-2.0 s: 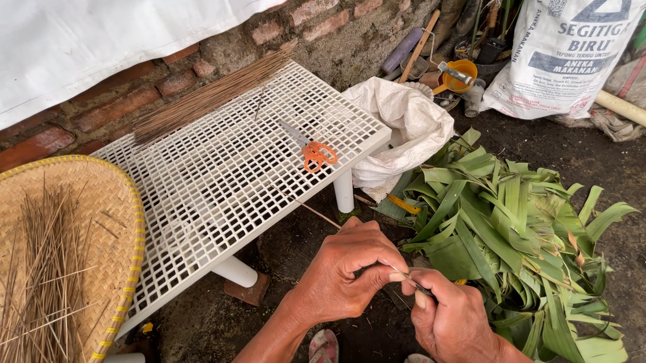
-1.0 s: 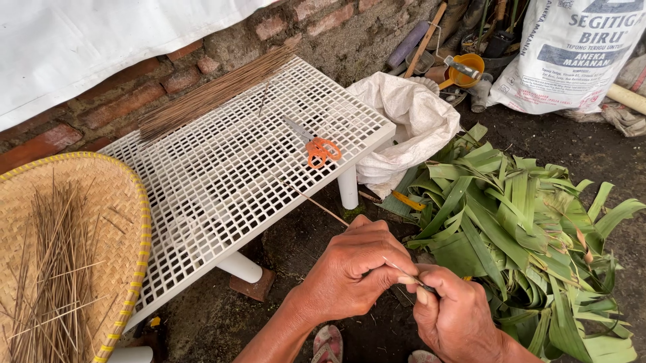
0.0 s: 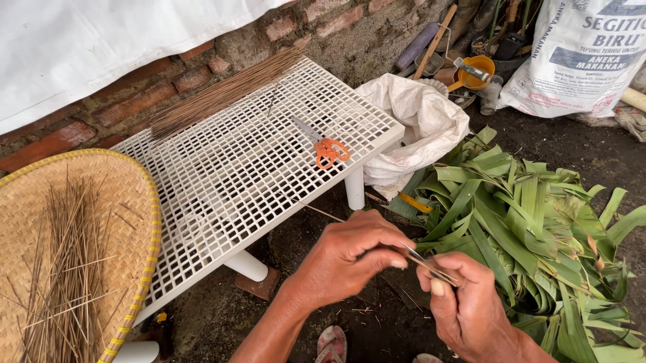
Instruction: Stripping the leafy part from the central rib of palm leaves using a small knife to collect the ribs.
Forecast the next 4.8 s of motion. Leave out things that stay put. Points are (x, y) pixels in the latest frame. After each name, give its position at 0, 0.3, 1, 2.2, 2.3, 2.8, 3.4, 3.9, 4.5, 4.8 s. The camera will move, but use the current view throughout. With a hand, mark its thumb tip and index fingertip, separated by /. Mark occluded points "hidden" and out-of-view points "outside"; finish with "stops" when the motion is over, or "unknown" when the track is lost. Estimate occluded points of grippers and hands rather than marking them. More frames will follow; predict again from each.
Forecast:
small knife with black handle: (430, 266) (433, 264) (449, 261) (428, 257) (433, 259) (423, 260) (418, 261) (417, 261) (429, 231) (426, 233)
thin brown palm rib: (368, 233) (375, 240) (410, 249) (492, 279) (496, 281) (501, 282) (503, 280) (505, 287) (405, 281) (407, 286)
left hand: (407, 260)/(411, 249) (408, 251)/(404, 252) (404, 246)/(402, 243) (406, 254)/(405, 245) (401, 248)/(399, 246) (404, 255)/(405, 246) (406, 252)/(404, 247) (408, 254)/(403, 254) (414, 246)/(419, 254) (420, 250)/(419, 269)
right hand: (433, 279)/(436, 284) (440, 290)/(440, 270) (450, 280)/(446, 288) (430, 271)/(426, 286) (436, 273)/(433, 284) (424, 277)/(423, 257) (424, 280)/(424, 253) (422, 279)/(416, 257) (429, 243)/(440, 219) (431, 246)/(443, 219)

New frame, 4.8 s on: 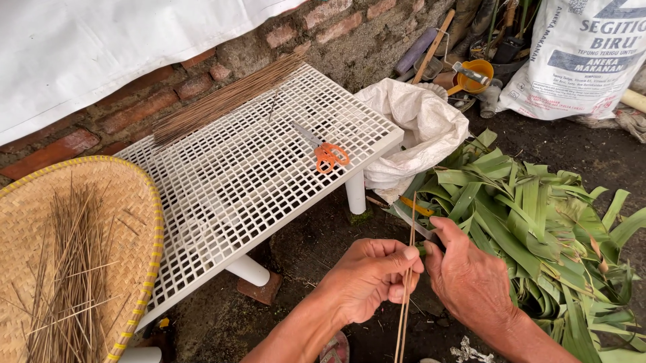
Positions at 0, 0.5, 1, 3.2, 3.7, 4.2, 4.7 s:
small knife with black handle: (426, 235) (470, 236) (498, 237) hidden (454, 240) (423, 240) (416, 231)
thin brown palm rib: (407, 287) (330, 301) hidden hidden hidden hidden hidden
thin brown palm rib: hidden hidden hidden hidden (237, 107) (260, 196) (303, 215)
left hand: (419, 252)/(418, 270) (317, 223)/(323, 227) (39, 238)/(21, 266) (236, 114)/(237, 102) (235, 101)/(231, 103) (250, 193)/(244, 192) (378, 245)/(373, 226)

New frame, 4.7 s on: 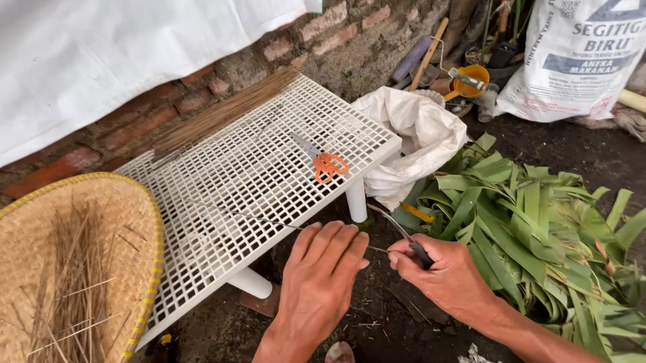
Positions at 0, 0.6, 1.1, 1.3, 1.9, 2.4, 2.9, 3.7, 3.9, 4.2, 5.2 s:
small knife with black handle: (410, 240) (431, 237) (427, 224) (420, 224) (414, 239) (431, 243) (424, 247) (427, 255) (425, 261) (425, 262) (423, 267)
thin brown palm rib: (293, 227) (311, 228) (308, 221) (306, 222) (313, 219) (316, 223) (316, 224) (320, 225) stops
left hand: (369, 257)/(363, 238) (393, 243)/(392, 248) (389, 251)/(394, 248) (387, 253)/(393, 245) (384, 238)/(387, 248) (387, 247)/(388, 256) (390, 252)/(392, 260) (397, 256)/(400, 264) (399, 257)/(399, 264) (398, 258)/(399, 264) (404, 261)/(407, 266)
right hand: (399, 255)/(392, 256) (412, 255)/(404, 248) (416, 242)/(418, 249) (408, 240)/(409, 250) (414, 247)/(408, 243) (435, 263)/(422, 254) (426, 270)/(416, 258) (435, 273)/(418, 267) (433, 280)/(420, 270) (433, 283)/(422, 265) (434, 289)/(424, 271)

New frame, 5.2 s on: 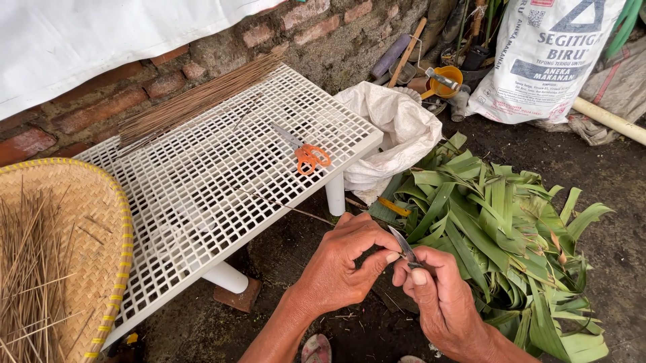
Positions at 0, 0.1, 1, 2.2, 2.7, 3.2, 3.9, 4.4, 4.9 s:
small knife with black handle: (409, 255) (409, 255) (411, 267) (417, 265) (418, 264) (413, 264) (416, 260) (414, 267) (410, 265)
thin brown palm rib: (313, 216) (313, 216) (318, 216) (326, 219) (324, 220) (326, 221) (331, 223) (332, 225) (332, 233)
left hand: (393, 249)/(395, 254) (393, 248)/(396, 254) (397, 252)/(398, 261) (406, 254)/(405, 266) (405, 254)/(404, 268) (401, 256)/(401, 267) (411, 258)/(410, 262) (403, 256)/(403, 269) (407, 259)/(405, 275)
right hand: (420, 276)/(409, 259) (419, 276)/(409, 259) (414, 276)/(405, 271) (427, 289)/(422, 266) (425, 287)/(419, 264) (418, 279)/(407, 287) (421, 281)/(419, 277) (417, 281)/(413, 274) (411, 277)/(407, 253)

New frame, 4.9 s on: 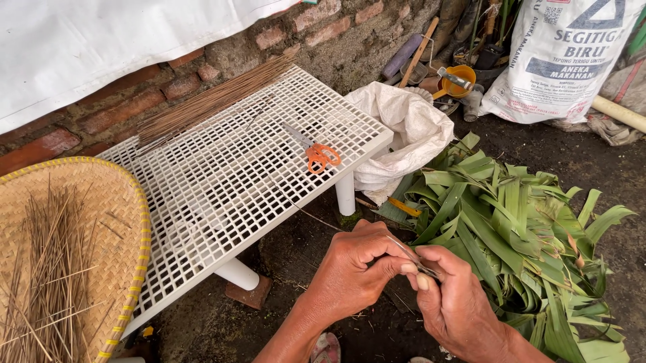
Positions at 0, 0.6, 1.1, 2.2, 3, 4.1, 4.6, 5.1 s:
small knife with black handle: (419, 264) (424, 260) (420, 251) (414, 253) (423, 269) (437, 253) (466, 261) (463, 266)
thin brown palm rib: (341, 231) (345, 233) (357, 239) (399, 249) (400, 256) (395, 241) (389, 245) (386, 247)
left hand: (415, 256)/(413, 273) (409, 250)/(406, 262) (412, 252)/(410, 253) (407, 251)/(406, 255) (393, 246)/(398, 256) (396, 240)/(403, 239) (402, 247)/(412, 250) (407, 246)/(414, 249)
right hand: (420, 276)/(416, 252) (427, 273)/(421, 269) (428, 270)/(425, 253) (421, 273)/(423, 244) (420, 279)/(426, 252) (433, 267)/(433, 242) (436, 260)/(433, 259) (432, 258)/(434, 261)

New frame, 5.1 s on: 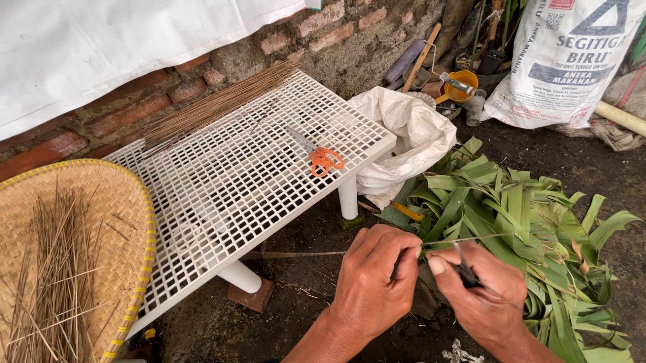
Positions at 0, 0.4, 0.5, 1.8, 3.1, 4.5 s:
small knife with black handle: (464, 268) (468, 291) (477, 256) (384, 285) (429, 258) (412, 231)
thin brown palm rib: (389, 249) (362, 244) (374, 236) (269, 228) (304, 251) (285, 289)
left hand: (409, 248)/(416, 251) (382, 231)/(392, 230) (384, 228)/(395, 229) (243, 199)/(240, 200) (384, 237)/(387, 242) (395, 233)/(388, 242)
right hand: (434, 261)/(436, 263) (438, 273)/(434, 266) (437, 260)/(432, 254) (370, 303)/(362, 307) (415, 251)/(415, 225) (405, 237)/(403, 226)

